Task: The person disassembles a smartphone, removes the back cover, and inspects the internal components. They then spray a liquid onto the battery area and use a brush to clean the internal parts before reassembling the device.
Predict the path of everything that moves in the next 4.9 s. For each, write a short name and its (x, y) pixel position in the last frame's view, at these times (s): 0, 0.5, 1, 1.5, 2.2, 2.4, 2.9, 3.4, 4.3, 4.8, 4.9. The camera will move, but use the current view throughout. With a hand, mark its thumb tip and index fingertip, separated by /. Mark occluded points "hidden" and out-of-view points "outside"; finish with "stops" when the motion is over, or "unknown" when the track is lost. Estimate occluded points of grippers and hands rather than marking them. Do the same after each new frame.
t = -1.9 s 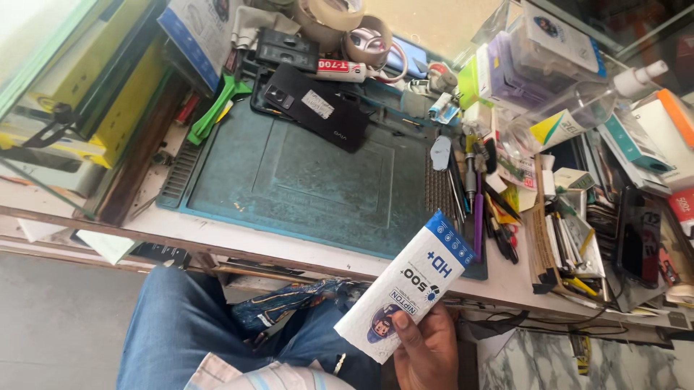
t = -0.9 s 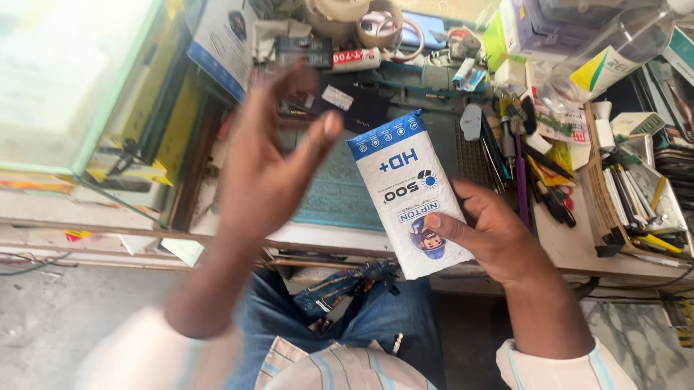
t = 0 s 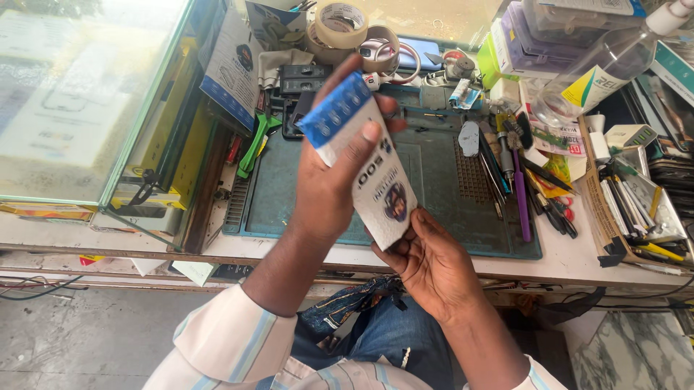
white and blue bubble sleeve: (361, 163) (318, 145) (265, 117) (294, 153) (406, 25) (430, 8) (342, 36) (252, 63) (248, 75) stops
black smartphone without back cover: hidden (400, 218) (406, 204) (468, 194) (460, 202) (462, 200) (461, 201) (465, 200) (447, 196) (393, 212) (397, 211)
left hand: (365, 130)/(345, 68) (288, 102)/(287, 56) (218, 83)/(223, 37) (249, 113)/(265, 114) outside outside outside (259, 97)/(226, 85) (396, 201)/(389, 169) (389, 201)/(403, 179) (388, 201)/(399, 177)
right hand: (421, 215)/(400, 209) (421, 219)/(411, 208) (452, 225)/(440, 210) (506, 221)/(501, 199) (502, 224)/(495, 204) (503, 224)/(496, 203) (502, 225)/(497, 202) (505, 226)/(499, 203) (478, 231)/(491, 208) (424, 266)/(429, 227) (421, 271)/(437, 223)

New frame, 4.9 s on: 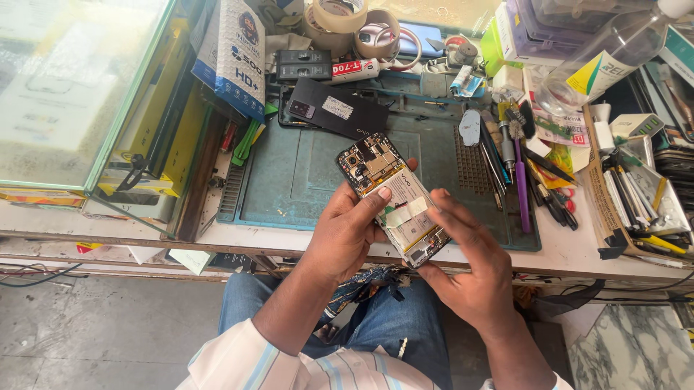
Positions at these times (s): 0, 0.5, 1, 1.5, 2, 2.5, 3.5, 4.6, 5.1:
black smartphone without back cover: (393, 199) (387, 191) (386, 191) (387, 190) (388, 190) (394, 179) (376, 199) (366, 182) (365, 182)
left hand: (383, 189)/(396, 165) (357, 169)/(374, 151) (347, 164)/(368, 163) (344, 162)/(371, 165) (345, 160)/(379, 162) (389, 177)/(387, 149) (381, 224)/(371, 162) (366, 160)/(359, 148) (371, 163)/(359, 148)
right hand: (416, 260)/(433, 211) (400, 265)/(425, 214) (397, 267)/(422, 222) (398, 267)/(424, 222) (400, 261)/(427, 214) (396, 260)/(427, 191) (416, 258)/(416, 192) (395, 182)/(386, 172) (389, 181)/(388, 176)

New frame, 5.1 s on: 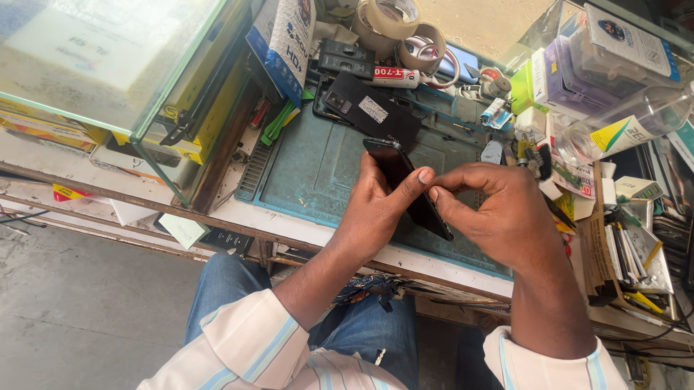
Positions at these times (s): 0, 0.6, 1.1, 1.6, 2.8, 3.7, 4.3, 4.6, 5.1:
black smartphone without back cover: (408, 190) (408, 189) (407, 189) (406, 183) (407, 165) (412, 168) (400, 165) stops
left hand: (423, 172)/(403, 155) (422, 172)/(399, 149) (423, 171)/(401, 150) (420, 163)/(397, 148) (345, 124)/(402, 119) (352, 130)/(406, 123) (343, 133)/(383, 119) stops
right hand: (435, 194)/(432, 189) (435, 195)/(433, 188) (435, 193)/(434, 188) (434, 198)/(429, 180) (443, 190)/(440, 171) (457, 198)/(436, 170) (444, 192)/(429, 180) (449, 208)/(429, 206) (446, 210)/(428, 210)

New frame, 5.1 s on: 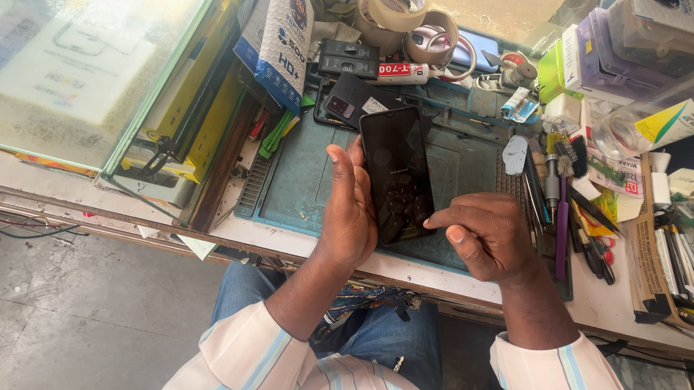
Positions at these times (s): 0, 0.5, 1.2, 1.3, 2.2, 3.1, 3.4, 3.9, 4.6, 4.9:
right hand: (450, 228)/(433, 224) (455, 207)/(451, 217) (446, 230)/(435, 224) (444, 234)/(432, 223) (442, 220)/(427, 202) (437, 217)/(414, 196) (433, 226)/(408, 208) (458, 209)/(430, 199) (408, 226)/(439, 148) (409, 236)/(432, 155)

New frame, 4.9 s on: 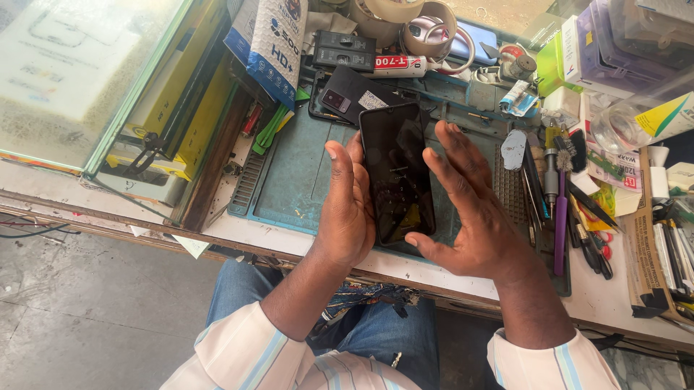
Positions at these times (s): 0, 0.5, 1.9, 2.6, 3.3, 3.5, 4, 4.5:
right hand: (407, 234)/(431, 151) (409, 224)/(437, 141) (432, 209)/(439, 145) (406, 235)/(428, 152) (420, 207)/(418, 183) (421, 211)/(416, 185) (436, 187)/(435, 175) (444, 178)/(448, 170)

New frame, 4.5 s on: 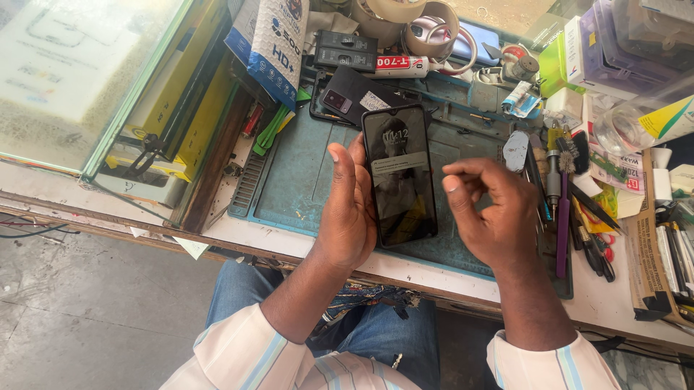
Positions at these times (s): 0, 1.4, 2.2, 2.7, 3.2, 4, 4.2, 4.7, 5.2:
left hand: (330, 150)/(379, 126) (351, 153)/(389, 127) (341, 151)/(379, 131) (337, 151)/(378, 130) (337, 151)/(378, 131) (333, 149)/(380, 127) stops
right hand: (446, 180)/(450, 172) (423, 208)/(435, 159) (422, 210)/(436, 160) (422, 211)/(436, 162) (428, 200)/(436, 161) (427, 225)/(414, 215) (453, 194)/(433, 161) (446, 202)/(427, 175) (437, 202)/(434, 203)

